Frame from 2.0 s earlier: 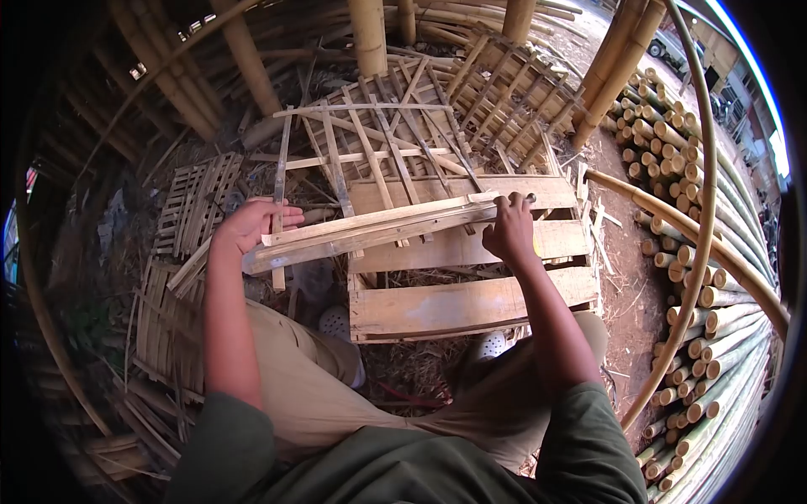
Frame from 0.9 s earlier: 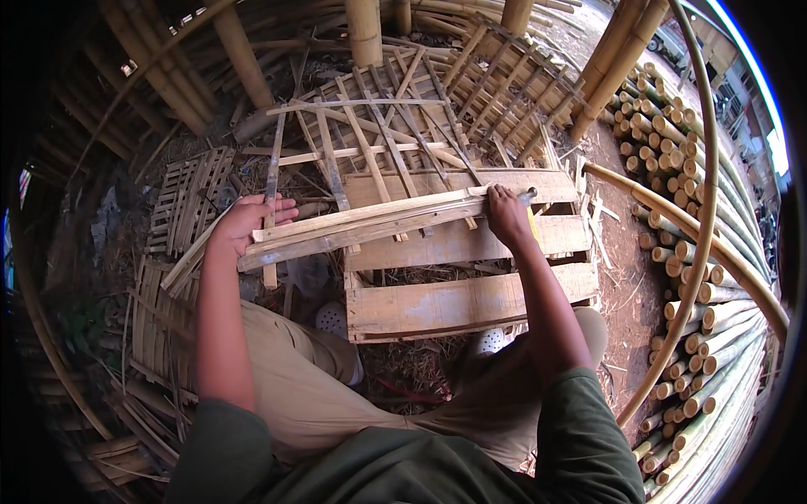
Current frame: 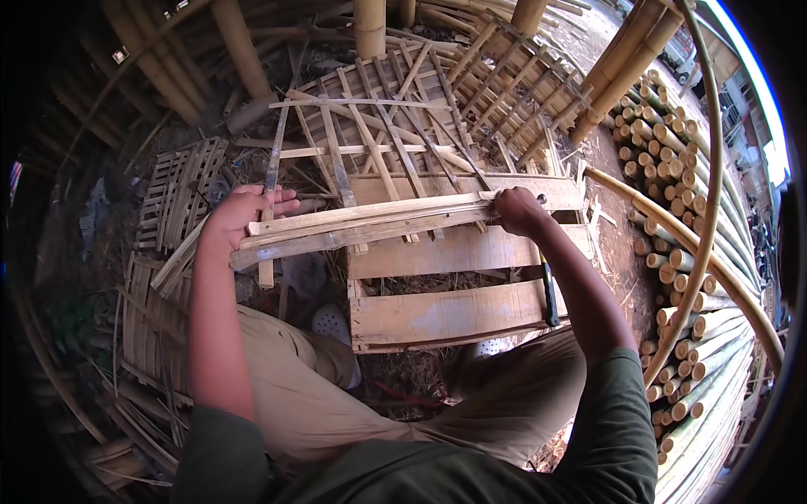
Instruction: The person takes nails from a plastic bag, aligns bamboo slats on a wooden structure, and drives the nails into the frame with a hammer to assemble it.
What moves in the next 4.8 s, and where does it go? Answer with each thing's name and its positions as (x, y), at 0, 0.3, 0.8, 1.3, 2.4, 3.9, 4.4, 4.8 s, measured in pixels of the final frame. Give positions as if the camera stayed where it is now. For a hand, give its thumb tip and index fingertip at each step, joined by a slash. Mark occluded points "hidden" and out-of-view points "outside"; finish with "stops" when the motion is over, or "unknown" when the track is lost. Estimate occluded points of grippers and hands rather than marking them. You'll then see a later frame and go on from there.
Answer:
left hand: (273, 195)/(284, 190) (273, 193)/(285, 190) (284, 195)/(296, 171) (287, 220)/(291, 148) (285, 228)/(293, 154) (290, 216)/(292, 137) (286, 182)/(289, 126) (285, 166)/(296, 107)
right hand: (506, 212)/(506, 213) (507, 212)/(507, 212) (504, 215)/(504, 199) (498, 219)/(503, 195) (477, 143)/(480, 161) (495, 157)/(491, 153) (494, 223)/(498, 189) (503, 215)/(500, 197)

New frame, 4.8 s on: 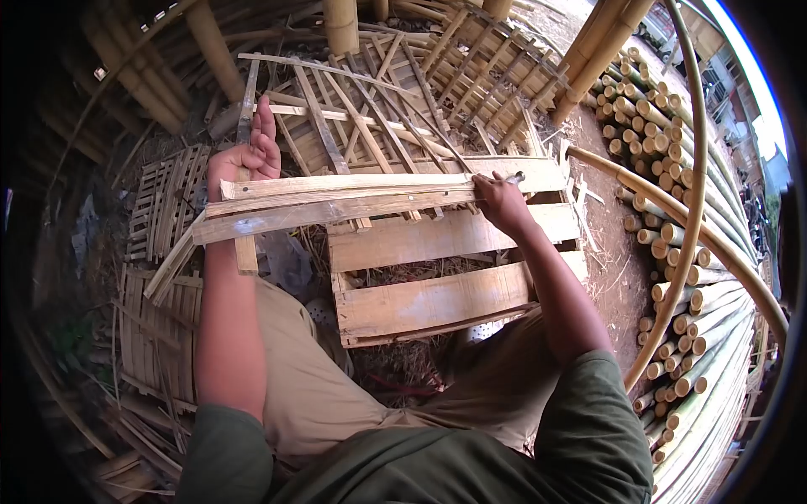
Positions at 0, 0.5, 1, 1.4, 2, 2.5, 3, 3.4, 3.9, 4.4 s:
bamboo slat lattice frame: (357, 151) (367, 140) (376, 127) (372, 133) (364, 169) (352, 184) (364, 170) stops
claw hammer with yellow and black handle: (516, 180) (516, 180) (516, 180) (516, 180) (516, 180) (516, 180) (516, 180) (516, 180) (528, 232) (542, 199)
left hand: (254, 162)/(262, 106) (259, 139)/(274, 74) (269, 109)/(289, 49) (255, 120)/(275, 69) (252, 208)/(264, 180) (266, 241)/(270, 225) (354, 208)/(349, 190) (364, 197)/(354, 207) (366, 202)/(354, 225) (368, 206)/(354, 229)
right hand: (481, 196)/(476, 179) (480, 197)/(479, 179) (485, 197)/(482, 179) (483, 197)/(479, 177) (483, 194)/(473, 175) (479, 201)/(469, 178) (487, 173)/(501, 203) (481, 180)/(492, 213) (505, 185)/(519, 188) (532, 200)/(542, 203)

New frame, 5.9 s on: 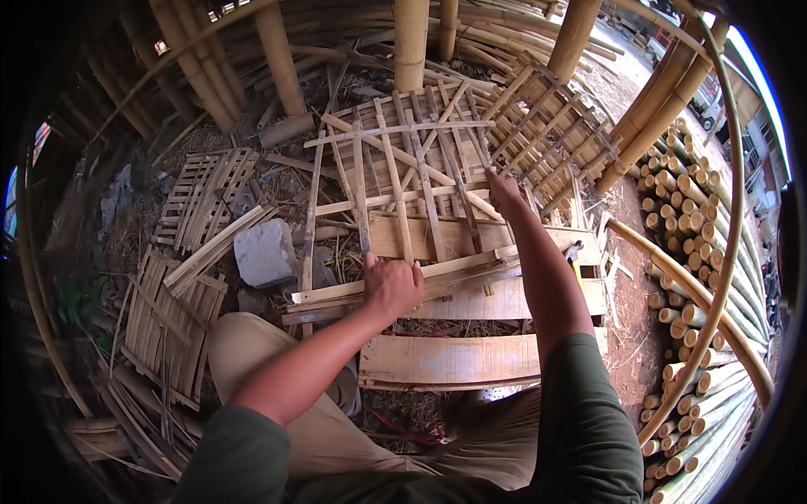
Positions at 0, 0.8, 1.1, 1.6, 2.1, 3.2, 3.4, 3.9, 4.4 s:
bamboo slat lattice frame: (401, 214) (402, 212) (402, 215) (400, 215) (398, 222) (409, 221) (410, 219) (414, 210) (432, 187)
left hand: (418, 266)/(404, 284) (421, 271)/(405, 282) (417, 264)/(400, 249) (416, 261)/(401, 252) (412, 261)/(400, 255) (385, 292)/(401, 259) (386, 283)/(400, 259) (382, 261)/(401, 243) (407, 220)/(419, 215)
right hand: (486, 165)/(490, 190) (499, 156)/(495, 181) (490, 163)/(493, 188) (486, 166)/(493, 188) (470, 288)/(494, 232) (517, 261)/(521, 277) (517, 259)/(520, 275) (522, 253)/(524, 273) (528, 251)/(529, 266)

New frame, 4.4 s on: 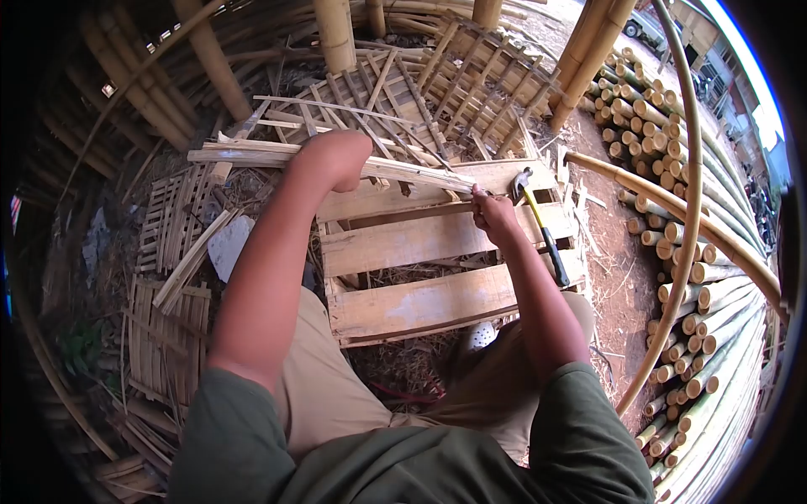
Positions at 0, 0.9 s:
bamboo slat lattice frame: (358, 142) (399, 125)
left hand: (336, 173)/(348, 168) (389, 99)/(388, 103)

